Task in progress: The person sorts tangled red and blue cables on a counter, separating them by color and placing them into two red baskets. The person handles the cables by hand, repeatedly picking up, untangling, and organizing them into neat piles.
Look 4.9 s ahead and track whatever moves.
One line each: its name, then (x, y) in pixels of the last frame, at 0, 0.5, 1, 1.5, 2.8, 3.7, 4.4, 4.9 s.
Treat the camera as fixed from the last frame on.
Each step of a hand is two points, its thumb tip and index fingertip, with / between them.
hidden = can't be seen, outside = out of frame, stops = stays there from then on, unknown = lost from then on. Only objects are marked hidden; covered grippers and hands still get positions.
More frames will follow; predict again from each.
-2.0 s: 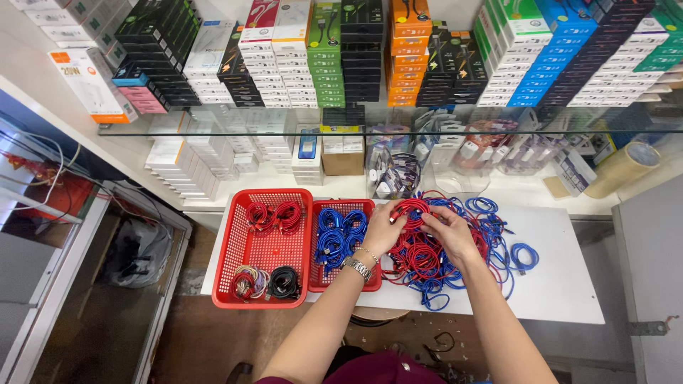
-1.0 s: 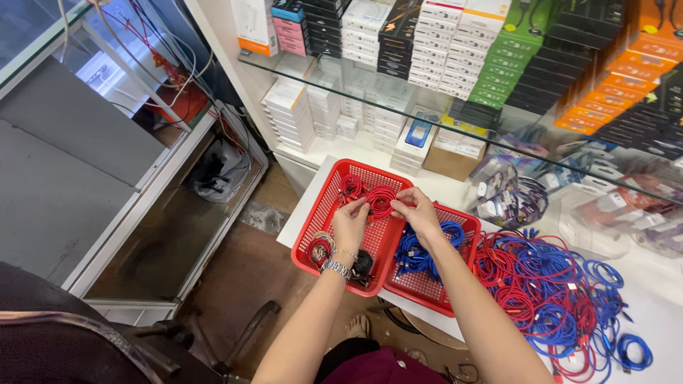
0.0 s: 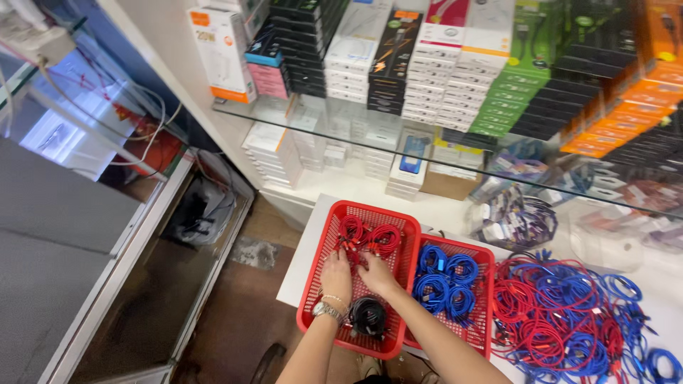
red charging cable: hidden hidden hidden (564, 314) (607, 273) (621, 281) (578, 274) (593, 297)
left hand: (343, 263)/(339, 249) (434, 248)/(431, 242) (503, 291)/(498, 291) (527, 310)/(520, 297) (561, 279)/(566, 269) (509, 265)/(506, 245) (486, 259)/(476, 250) (578, 299)/(587, 310)
right hand: (358, 265)/(360, 253) (434, 249)/(427, 248) (540, 314)/(541, 293) (634, 323)/(630, 320) (605, 312)/(611, 309) outside (590, 288)/(573, 276) (573, 302)/(589, 279)

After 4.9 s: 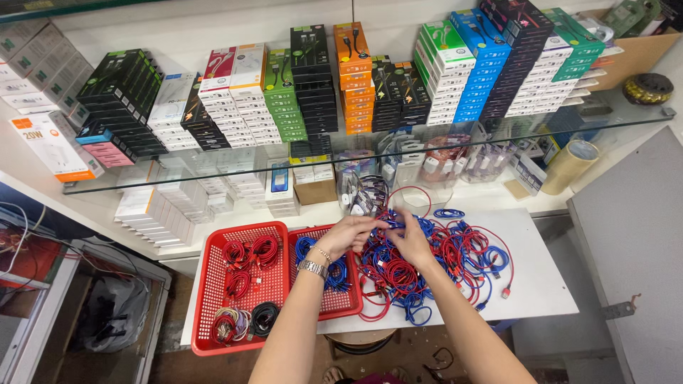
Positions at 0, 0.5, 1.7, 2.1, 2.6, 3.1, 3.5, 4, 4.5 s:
red charging cable: (393, 220) (393, 202) (407, 222) (414, 206) (380, 231) (406, 224) (394, 228) (405, 229) (401, 245)
left hand: (373, 223)/(386, 229) (337, 196)/(347, 198) (392, 225)/(395, 238) (388, 213)/(391, 232) (385, 203)/(393, 209) (398, 215)/(405, 227) (397, 222)/(398, 226) (396, 210)/(397, 223) (406, 233)/(399, 251)
right hand: (390, 230)/(396, 211) (445, 203)/(442, 208) (426, 218)/(423, 220) (439, 207)/(435, 209) (388, 268)/(383, 279) (429, 220)/(425, 223) (402, 252)/(396, 259) (423, 246)/(414, 251) (420, 235)/(415, 244)

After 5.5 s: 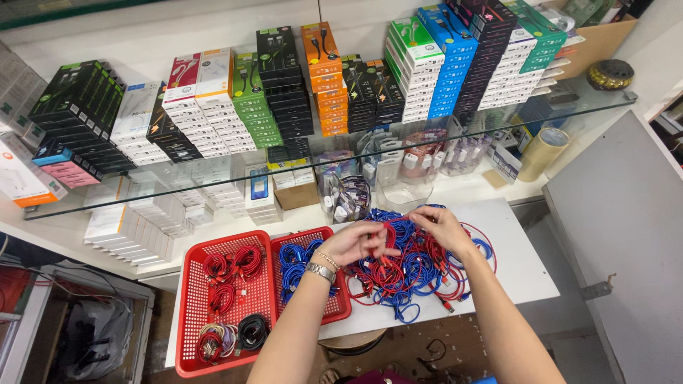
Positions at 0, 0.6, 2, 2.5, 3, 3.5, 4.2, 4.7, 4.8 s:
red charging cable: (388, 234) (373, 242) (377, 227) (377, 228) (372, 240) (322, 245) (236, 292) stops
left hand: (383, 223)/(379, 239) (373, 231)/(372, 254) (370, 229)/(366, 217) (373, 228)/(368, 210) (369, 236)/(366, 218) (326, 248)/(314, 237) (224, 296)/(217, 292) (225, 311)/(220, 297) (219, 307)/(216, 291)
right hand: (412, 218)/(408, 219) (387, 235)/(385, 234) (386, 232)/(391, 223) (380, 232)/(383, 223) (392, 228)/(382, 227) (333, 242)/(333, 235) (255, 286)/(255, 280) (253, 292)/(253, 285) (253, 292)/(253, 286)

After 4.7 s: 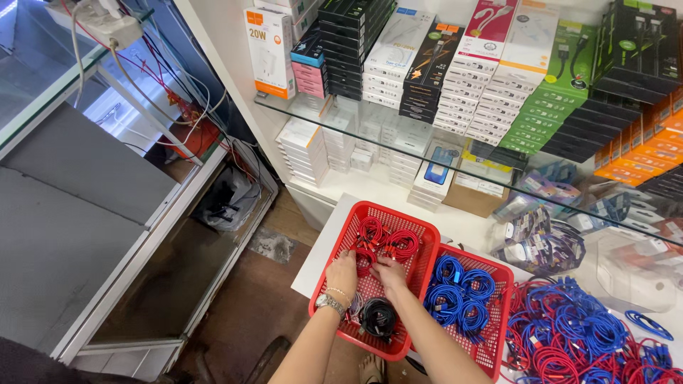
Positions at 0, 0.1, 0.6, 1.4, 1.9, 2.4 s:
blue charging cable: hidden hidden hidden (572, 299) (554, 290) (574, 301)
left hand: (350, 270)/(351, 255) (349, 266)/(352, 249) (412, 255)/(413, 249) (546, 304)/(547, 298) (536, 300)/(533, 296) (577, 272)/(566, 286)
right hand: (374, 263)/(375, 256) (374, 263)/(375, 256) (406, 259)/(396, 260) (588, 311)/(597, 300) (565, 292)/(561, 288) (591, 334)/(581, 332)

